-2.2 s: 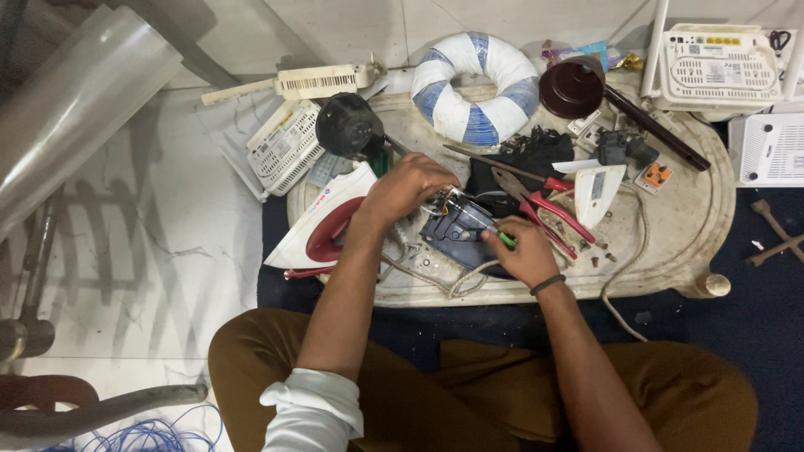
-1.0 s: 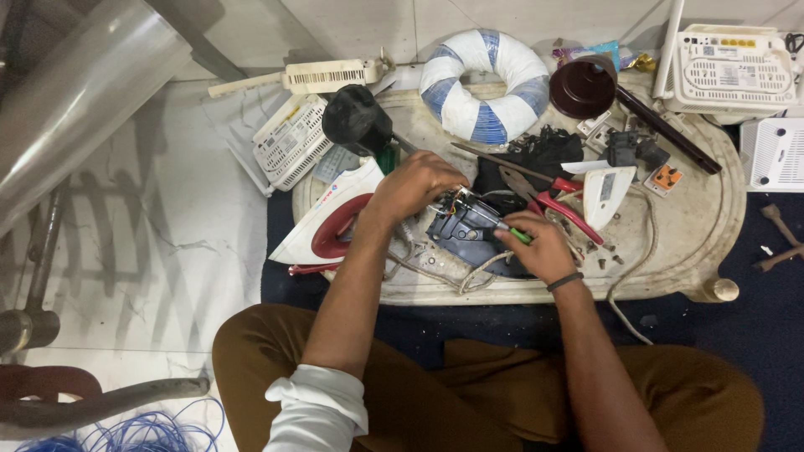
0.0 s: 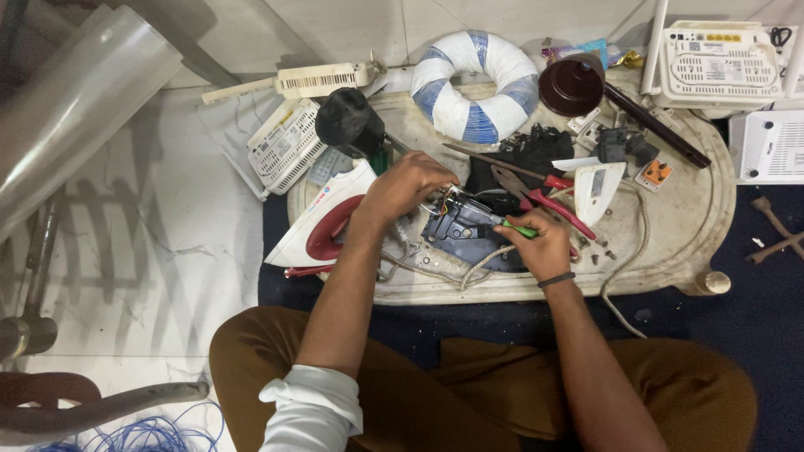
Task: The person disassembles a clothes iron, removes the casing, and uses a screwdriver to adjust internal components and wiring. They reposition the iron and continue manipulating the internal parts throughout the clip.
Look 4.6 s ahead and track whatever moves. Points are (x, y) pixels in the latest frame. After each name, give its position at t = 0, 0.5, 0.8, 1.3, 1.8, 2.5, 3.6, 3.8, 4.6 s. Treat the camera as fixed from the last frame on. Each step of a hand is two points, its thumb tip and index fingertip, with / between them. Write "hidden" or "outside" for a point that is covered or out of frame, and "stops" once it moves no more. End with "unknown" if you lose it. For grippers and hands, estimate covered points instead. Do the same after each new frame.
green-handled screwdriver: (500, 221) (500, 219) (498, 217) (514, 204) (469, 192) (478, 183) (488, 197) (495, 198) (472, 222)
metal iron soleplate with wiring: (425, 185) (427, 183) (427, 182) (429, 180) (425, 176) (430, 170) (442, 160) stops
left hand: (443, 191)/(456, 181) (444, 187)/(457, 175) (443, 186)/(456, 177) (443, 185)/(455, 176) (443, 197)/(451, 184) (439, 217)/(421, 221) (436, 181)/(429, 215) (432, 186)/(436, 210) (454, 203)/(455, 207)
right hand: (498, 230)/(509, 221) (502, 227)/(508, 214) (507, 230)/(513, 216) (514, 216)/(527, 203) (455, 204)/(470, 194) (464, 190)/(481, 185) (471, 194)/(471, 202) (477, 203)/(481, 200) (455, 253)/(465, 224)

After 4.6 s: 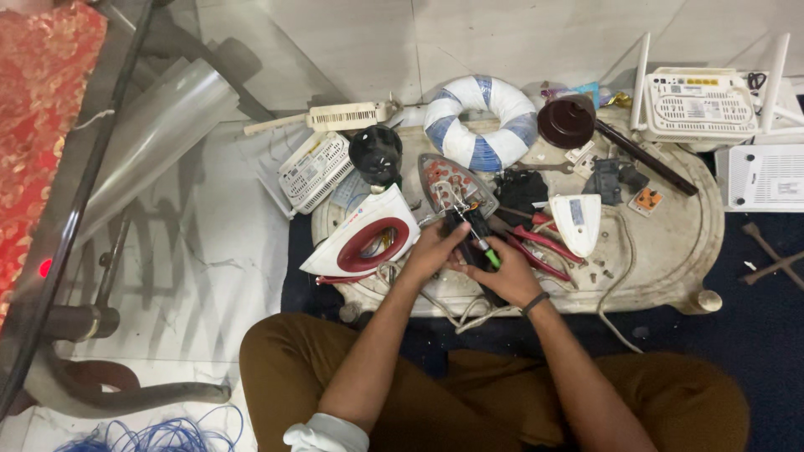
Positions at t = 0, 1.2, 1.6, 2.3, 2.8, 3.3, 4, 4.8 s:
green-handled screwdriver: (482, 244) (506, 226) (503, 230) (510, 228) (510, 228) (516, 217) (511, 212) hidden
dark grey plastic iron cover: (477, 251) (485, 242) (484, 248) (483, 246) (483, 246) (487, 242) (488, 236) (463, 196)
metal iron soleplate with wiring: (452, 188) (441, 188) (432, 196) (431, 195) (430, 193) (432, 189) (431, 191) (423, 183)
left hand: (465, 226)/(467, 230) (444, 226)/(443, 213) (435, 236)/(435, 227) (443, 230)/(437, 220) (438, 233)/(439, 213) (439, 226)/(445, 214) (441, 233)/(441, 225) (437, 216)/(425, 203)
right hand: (467, 272)/(476, 246) (495, 243)/(494, 233) (497, 247)/(493, 237) (500, 241)/(497, 230) (501, 241)/(498, 231) (508, 230)/(504, 223) (505, 220)/(510, 209) (455, 174)/(449, 165)

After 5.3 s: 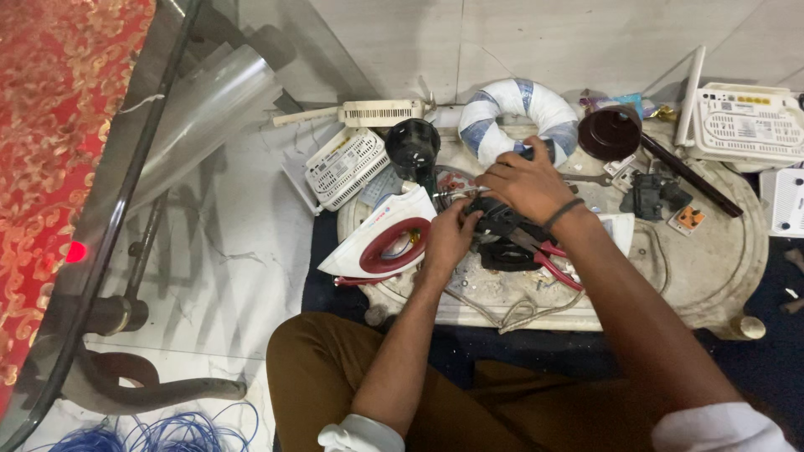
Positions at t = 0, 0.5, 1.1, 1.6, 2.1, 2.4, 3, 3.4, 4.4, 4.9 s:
green-handled screwdriver: hidden (559, 205) (560, 242) (545, 251) (549, 242) (524, 207) (507, 195) (552, 189) (547, 206) (545, 207)
dark grey plastic iron cover: (502, 208) (533, 246) (530, 262) (525, 272) (529, 266) stops
metal iron soleplate with wiring: (455, 188) (469, 199) (470, 202) (472, 205) (470, 204) (473, 204) (475, 194) (519, 179) (518, 192) (515, 196)
left hand: (479, 214)/(471, 202) (472, 227)/(476, 213) (476, 225)/(475, 217) (476, 227)/(472, 217) (479, 239)/(471, 231) (479, 238)/(471, 233) (481, 234)/(473, 234) (485, 232)/(480, 230) (479, 232)/(476, 230) (480, 237)/(478, 235)
right hand: (487, 195)/(479, 181) (556, 215)/(565, 209) (550, 252)/(556, 253) (541, 262)/(546, 266) (546, 251)/(553, 243) (521, 216)/(528, 205) (496, 201)/(501, 201) (537, 199)/(533, 198) (533, 210)/(532, 208) (531, 211)/(529, 213)

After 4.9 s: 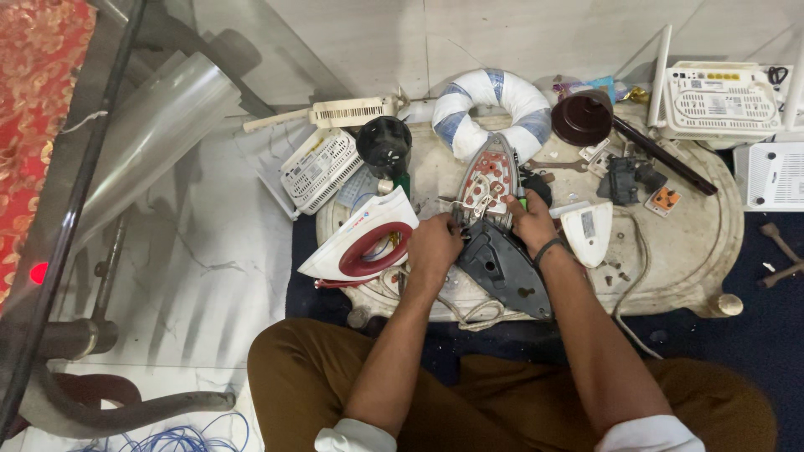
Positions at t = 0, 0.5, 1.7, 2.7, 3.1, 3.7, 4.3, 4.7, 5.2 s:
green-handled screwdriver: (521, 192) (521, 192) (506, 266) (491, 282) (487, 280) (491, 277) (498, 271) stops
dark grey plastic iron cover: (502, 269) (502, 269) (483, 298) (502, 282) (503, 284) (502, 274) (506, 265) stops
left hand: (455, 228)/(454, 226) (458, 226)/(451, 224) (443, 245)/(438, 228) (435, 281)/(441, 259) (436, 280)/(437, 260) (426, 271)/(432, 259) (421, 273)/(428, 257) (423, 270)/(424, 254) (424, 267)/(428, 260)
right hand: (508, 197)/(507, 199) (507, 198)/(506, 198) (499, 275)/(506, 253) (490, 292)/(495, 277) (481, 289)/(490, 274) (488, 290)/(496, 276) (493, 282)/(501, 270) stops

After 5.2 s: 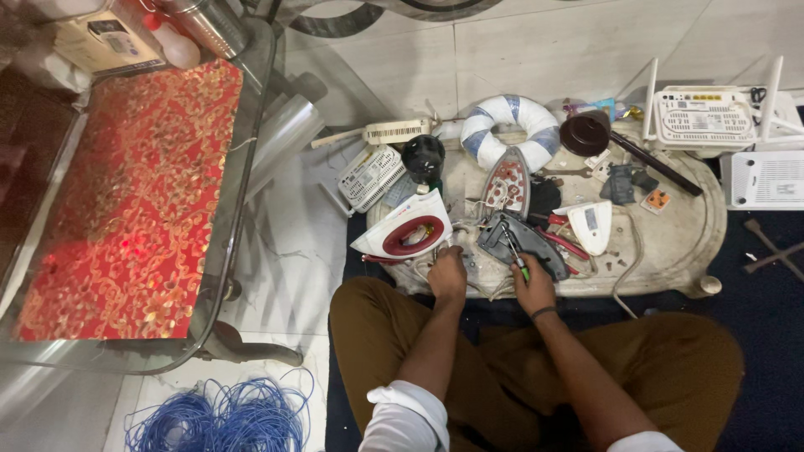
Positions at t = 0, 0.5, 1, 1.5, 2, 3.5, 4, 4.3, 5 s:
green-handled screwdriver: (518, 257) (515, 257) (514, 256) (514, 251) (520, 244) (519, 243) (518, 244) (511, 249) (498, 258)
left hand: (456, 255)/(460, 250) (460, 256)/(459, 251) (464, 252)/(459, 250) (487, 253)/(488, 252) (498, 255)/(497, 255) (494, 254)/(495, 253) (494, 252)/(498, 252) (484, 246)/(488, 245) (474, 244)/(477, 237)
right hand: (514, 266)/(519, 257) (511, 266)/(516, 256) (506, 262)/(513, 254) (498, 253)/(504, 245) (505, 247)/(505, 249) (504, 247)/(504, 246) (501, 249)/(503, 246) (496, 255)/(505, 252) (495, 275)/(502, 271)

